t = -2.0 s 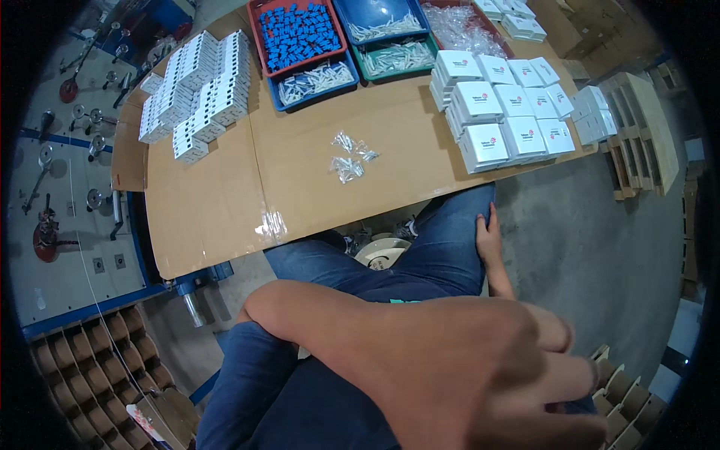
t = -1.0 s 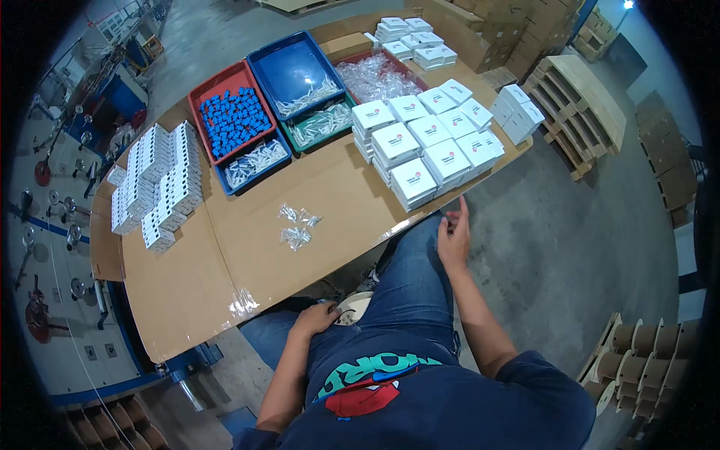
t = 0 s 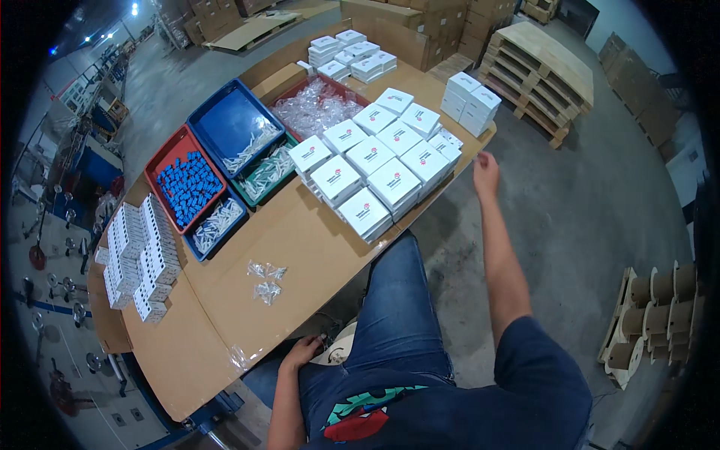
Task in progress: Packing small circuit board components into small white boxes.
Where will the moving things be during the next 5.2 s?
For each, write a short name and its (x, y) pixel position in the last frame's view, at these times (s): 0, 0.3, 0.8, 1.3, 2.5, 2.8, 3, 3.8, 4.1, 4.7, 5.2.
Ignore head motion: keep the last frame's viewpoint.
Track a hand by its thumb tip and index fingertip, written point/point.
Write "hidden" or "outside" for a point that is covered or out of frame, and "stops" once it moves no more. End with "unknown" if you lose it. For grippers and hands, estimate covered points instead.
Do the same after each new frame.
small white box with logo: (448, 143) (448, 143) (457, 131) (440, 146) (439, 148) (439, 148) hidden hidden hidden hidden hidden
small white box with logo: hidden hidden (438, 121) (438, 121) (469, 128) (456, 141) (447, 143) stops
left hand: (322, 337)/(323, 336) (316, 339)/(316, 338) (313, 345)/(312, 344) (318, 343)/(315, 345) (316, 344)/(314, 343) (316, 344)/(314, 343) (317, 342)/(315, 345) (319, 337)/(317, 338) (317, 337)/(316, 337) (319, 330)/(321, 334) (321, 359)/(315, 360)
right hand: (474, 159)/(477, 154) (446, 147)/(457, 144) (462, 141)/(466, 129) (455, 169)/(446, 150) (469, 143)/(476, 129) (463, 160)/(457, 145) (460, 167)/(448, 154) (447, 118)/(433, 123) (444, 119)/(431, 126) (435, 142)/(427, 133) (439, 151)/(430, 141)

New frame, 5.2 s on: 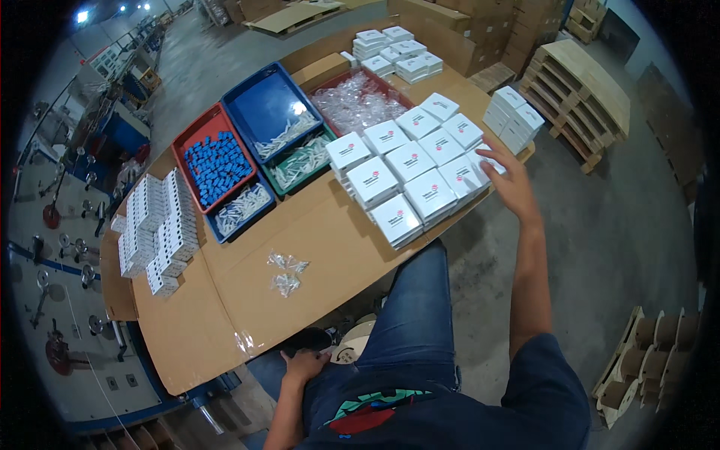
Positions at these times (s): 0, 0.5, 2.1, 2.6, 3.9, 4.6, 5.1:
small clear bag of screws and wall plugs: (296, 265) (296, 265) (308, 256) (274, 237) (246, 199) (244, 197) (239, 202)
left hand: (329, 355)/(322, 354) (281, 337)/(288, 332) (278, 270)/(276, 277) (259, 285)/(263, 285) (240, 222)/(240, 224) (238, 215)/(234, 212) (236, 208)/(234, 213)
right hand: (482, 167)/(474, 155) (362, 292)/(356, 284) (311, 244)/(313, 243) (274, 224)/(274, 226) (253, 196)/(249, 190) (249, 189)/(248, 189) (244, 196)/(249, 190)

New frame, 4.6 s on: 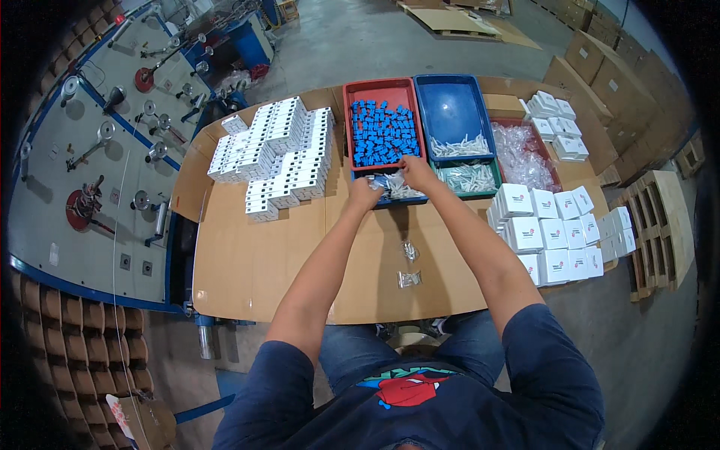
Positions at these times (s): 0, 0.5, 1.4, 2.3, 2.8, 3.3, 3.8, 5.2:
small clear bag of screws and wall plugs: (396, 178) (390, 179) (391, 180) (398, 176) (392, 171) (406, 169) (410, 170) (511, 148)
left hand: (377, 188)/(372, 182) (379, 181)/(373, 184) (395, 189)/(385, 183) (391, 182)/(388, 171) (383, 181)/(380, 173) (371, 171)/(372, 168) (366, 173)/(367, 168) (398, 238)/(394, 236)
right hand: (401, 172)/(399, 171) (395, 176)/(401, 173) (396, 180)/(392, 171) (403, 174)/(403, 169) (406, 169)/(404, 166) (407, 169)/(409, 167) (410, 171)/(412, 169) (510, 147)/(513, 148)

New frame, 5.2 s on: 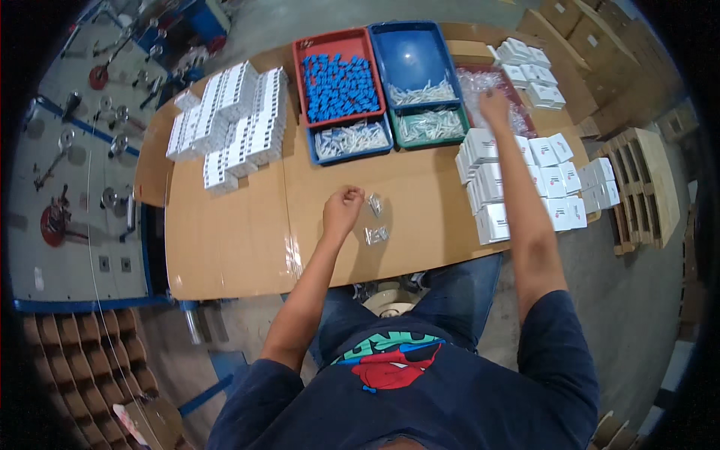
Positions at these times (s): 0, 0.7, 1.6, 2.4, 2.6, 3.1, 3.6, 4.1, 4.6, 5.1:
small clear bag of screws and wall plugs: (375, 204) (375, 204) (366, 143) (362, 122) (359, 124) (356, 125) (366, 125) (354, 129) (360, 126) (424, 96)
small clear bag of screws and wall plugs: (376, 234) (384, 236) (347, 262) (340, 259) (338, 261) (340, 264) (351, 261) (336, 258) (340, 258) (334, 257)
left hand: (366, 194)/(362, 191) (372, 240)/(366, 232) (347, 247)/(350, 247) (336, 244)/(352, 251) (334, 245)/(349, 249) (340, 246)/(345, 253) (343, 246)/(350, 253) (335, 245)/(342, 253) (338, 244)/(345, 254) (335, 245)/(338, 250)
right hand: (482, 94)/(486, 95) (451, 118)/(447, 112) (362, 139)/(365, 140) (372, 127)/(367, 121) (370, 121)/(363, 117) (363, 117)/(362, 115) (364, 122)/(369, 119) (360, 124)/(363, 118) (365, 117)/(363, 114) (432, 93)/(432, 89)

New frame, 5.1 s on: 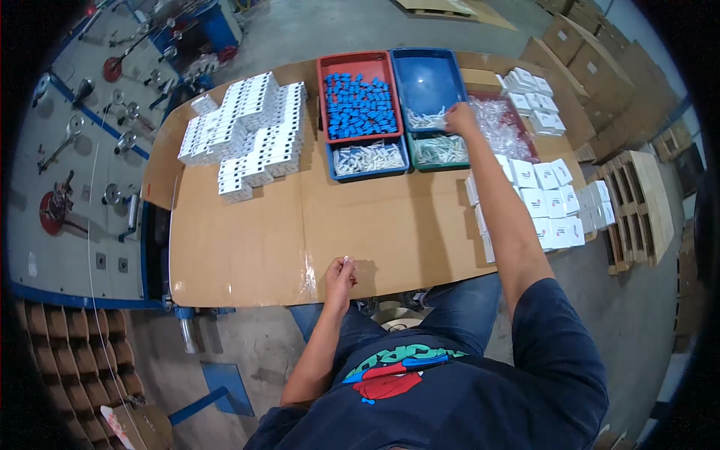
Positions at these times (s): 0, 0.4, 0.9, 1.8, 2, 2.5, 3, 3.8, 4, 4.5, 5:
small clear bag of screws and wall plugs: (351, 269) (368, 245) (384, 233) (384, 147) (396, 141) (510, 113) hidden hidden hidden hidden hidden
left hand: (350, 258)/(353, 263) (365, 233)/(373, 236) (371, 227)/(376, 218) (355, 261)/(348, 253) (355, 260)/(349, 253) (350, 261)/(345, 254) (321, 223)/(317, 217) (299, 167)/(285, 146) (281, 161)/(261, 150) (247, 141)/(215, 131) (248, 124)/(218, 126)
right hand: (449, 117)/(449, 113) (493, 122)/(492, 112) (388, 228)/(384, 222) (378, 149)/(393, 143) (393, 141)/(400, 138) (510, 117)/(514, 115) (461, 189)/(454, 180) (424, 288)/(421, 279) stops

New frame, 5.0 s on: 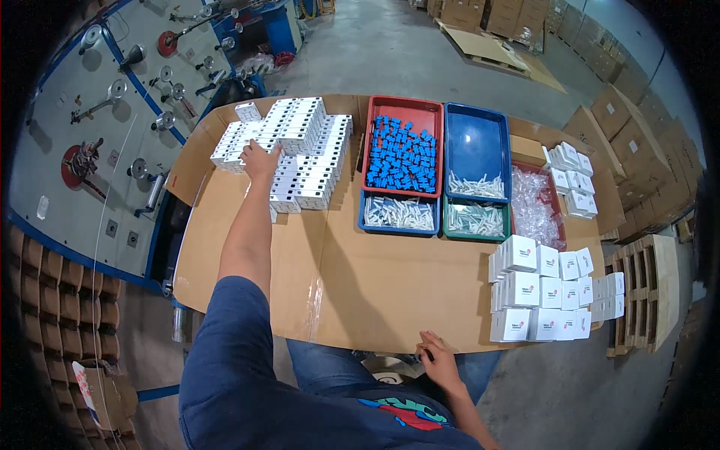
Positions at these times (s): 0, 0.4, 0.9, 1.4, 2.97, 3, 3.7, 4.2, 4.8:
stack of white square components: (263, 139) (261, 148) (291, 215) (328, 300) (326, 291) stops
white square component: (273, 142) (273, 148) (304, 213) (354, 297) (390, 334) (390, 335) (389, 352) (400, 358) (392, 386)
left hand: (280, 147)/(251, 141) (278, 152)/(251, 145) (302, 230)/(289, 193) (334, 316)/(341, 282) (391, 341)/(392, 327) (390, 342)/(393, 328) (388, 359)/(391, 344) (408, 370)/(400, 331) (394, 390)/(396, 360)
right hand: (423, 352)/(420, 346) (425, 352)/(422, 347) (413, 335)/(413, 327) (350, 298)/(355, 272) (390, 355)/(394, 325) (390, 356)/(395, 326) (393, 371)/(392, 342) (411, 365)/(405, 342) (398, 379)/(385, 367)

